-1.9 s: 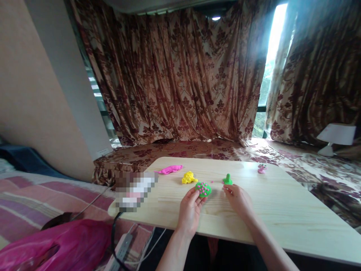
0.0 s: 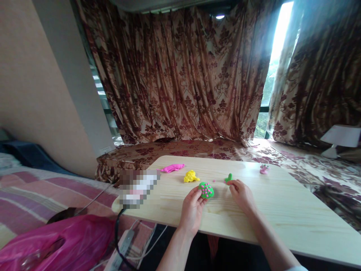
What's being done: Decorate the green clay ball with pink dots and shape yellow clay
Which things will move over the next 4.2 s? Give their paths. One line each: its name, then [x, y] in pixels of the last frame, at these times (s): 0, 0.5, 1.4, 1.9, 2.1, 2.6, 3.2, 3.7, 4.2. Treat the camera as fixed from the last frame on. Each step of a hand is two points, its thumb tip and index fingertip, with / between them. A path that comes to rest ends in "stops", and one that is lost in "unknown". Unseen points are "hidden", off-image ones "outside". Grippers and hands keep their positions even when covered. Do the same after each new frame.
green clay ball with pink dots: [206, 190] [206, 190] [206, 191] [216, 201] [216, 201] [216, 202] [216, 201] [213, 197] [213, 197]
small pinch of pink clay: hidden hidden [225, 182] [221, 185] [219, 187] [219, 188] [218, 189] [222, 184] [221, 185]
left hand: [202, 190]/[203, 186] [202, 191]/[203, 186] [202, 190]/[204, 186] [219, 190]/[221, 192] [220, 188]/[222, 193] [221, 190]/[219, 194] [220, 188]/[220, 193] [212, 183]/[214, 186] [223, 183]/[220, 191]
right hand: [232, 186]/[227, 184] [231, 186]/[226, 184] [226, 185]/[224, 183] [223, 186]/[220, 185] [222, 188]/[219, 189] [221, 187]/[218, 191] [220, 189]/[217, 189] [225, 186]/[220, 185] [223, 187]/[219, 185]

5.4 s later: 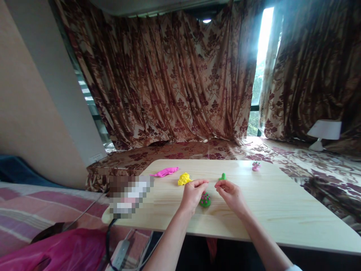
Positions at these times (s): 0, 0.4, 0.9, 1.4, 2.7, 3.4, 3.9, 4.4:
left hand: [208, 185]/[209, 182] [203, 182]/[204, 186] [203, 192]/[205, 189] [203, 196]/[204, 190] [196, 190]/[208, 187] [199, 198]/[201, 194] [189, 199]/[188, 194] [191, 199]/[189, 195]
right hand: [217, 186]/[216, 187] [217, 186]/[216, 191] [209, 196]/[204, 194] [208, 208]/[199, 195] [213, 198]/[205, 187] [217, 186]/[214, 185] [208, 189]/[205, 191] [207, 190]/[204, 193]

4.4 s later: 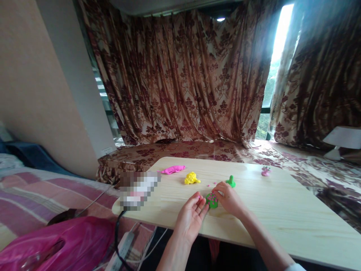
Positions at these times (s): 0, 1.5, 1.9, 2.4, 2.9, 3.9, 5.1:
small pinch of pink clay: hidden [210, 196] [221, 196] [218, 204] [220, 200] [221, 195] hidden
left hand: [199, 198]/[198, 194] [206, 196]/[208, 197] [207, 186]/[210, 187] [212, 192]/[217, 191] [213, 198]/[215, 198] [207, 194]/[208, 192] [211, 196]/[212, 192]
right hand: [215, 191]/[212, 193] [213, 199]/[209, 197] [223, 194]/[221, 197] [221, 205]/[218, 210] [224, 198]/[221, 201] [224, 196]/[221, 196] [228, 202]/[220, 193]

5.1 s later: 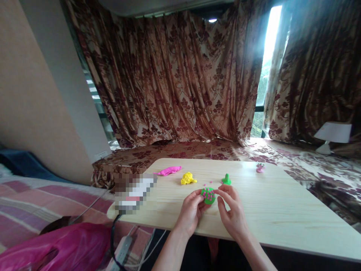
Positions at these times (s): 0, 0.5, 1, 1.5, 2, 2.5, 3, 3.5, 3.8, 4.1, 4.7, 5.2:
green clay ball with pink dots: [208, 196] [210, 197] [211, 198] [210, 199] [201, 194] [194, 191] [199, 190] [198, 191] [201, 191] [201, 193] stops
tiny pink clay dot: [210, 182] [210, 182] [210, 182] [210, 182] [210, 182] [208, 181] [212, 181] [211, 189] [213, 192] [213, 193] [210, 194] hidden
left hand: [205, 195]/[207, 191] [208, 195]/[210, 192] [210, 197]/[211, 193] [210, 198]/[210, 193] [197, 194]/[198, 189] [190, 191]/[192, 187] [194, 191]/[195, 188] [194, 191]/[194, 188] [196, 191]/[197, 188] stops
right hand: [221, 200]/[214, 192] [219, 204]/[208, 194] [219, 204]/[208, 193] [220, 203]/[210, 194] [223, 187]/[216, 183] [211, 180]/[210, 184] [215, 183]/[212, 183] [213, 190]/[210, 190] [214, 195]/[213, 192] [215, 195]/[213, 194] [214, 196]/[211, 197] [215, 198]/[209, 191]

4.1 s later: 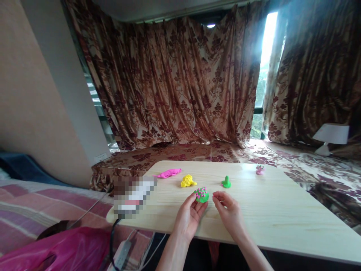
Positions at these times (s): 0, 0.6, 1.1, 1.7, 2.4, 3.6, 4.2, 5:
green clay ball with pink dots: [201, 196] [203, 197] [204, 196] [191, 193] [200, 193] [202, 192] [200, 193] [202, 204]
tiny pink clay dot: [204, 187] [204, 187] [204, 187] [204, 187] [212, 193] [206, 194] hidden hidden
left hand: [197, 195]/[198, 192] [199, 196]/[199, 192] [199, 195]/[199, 192] [188, 195]/[187, 192] [196, 195]/[194, 194] [199, 197]/[198, 195] [196, 197]/[195, 195] [197, 198]/[198, 194]
right hand: [215, 198]/[213, 196] [214, 199]/[211, 200] [215, 200]/[209, 194] [215, 188]/[210, 186] [214, 196]/[212, 193] [216, 202]/[208, 194] [221, 182]/[220, 185] [218, 191]/[217, 188]

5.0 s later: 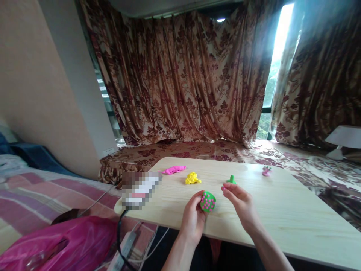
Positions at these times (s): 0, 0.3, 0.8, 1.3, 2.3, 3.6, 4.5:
green clay ball with pink dots: [208, 202] [211, 201] [211, 202] [211, 201] [216, 204] [219, 206] [221, 208]
left hand: [203, 196]/[204, 192] [206, 196]/[205, 191] [207, 195]/[205, 192] [206, 195]/[204, 192] [211, 195]/[209, 194] [217, 201]/[214, 194] [217, 202]/[214, 193]
right hand: [225, 190]/[223, 187] [225, 193]/[221, 191] [222, 198]/[219, 198] [222, 201]/[215, 194] [224, 198]/[221, 189] [223, 198]/[217, 200] [221, 198]/[218, 201]

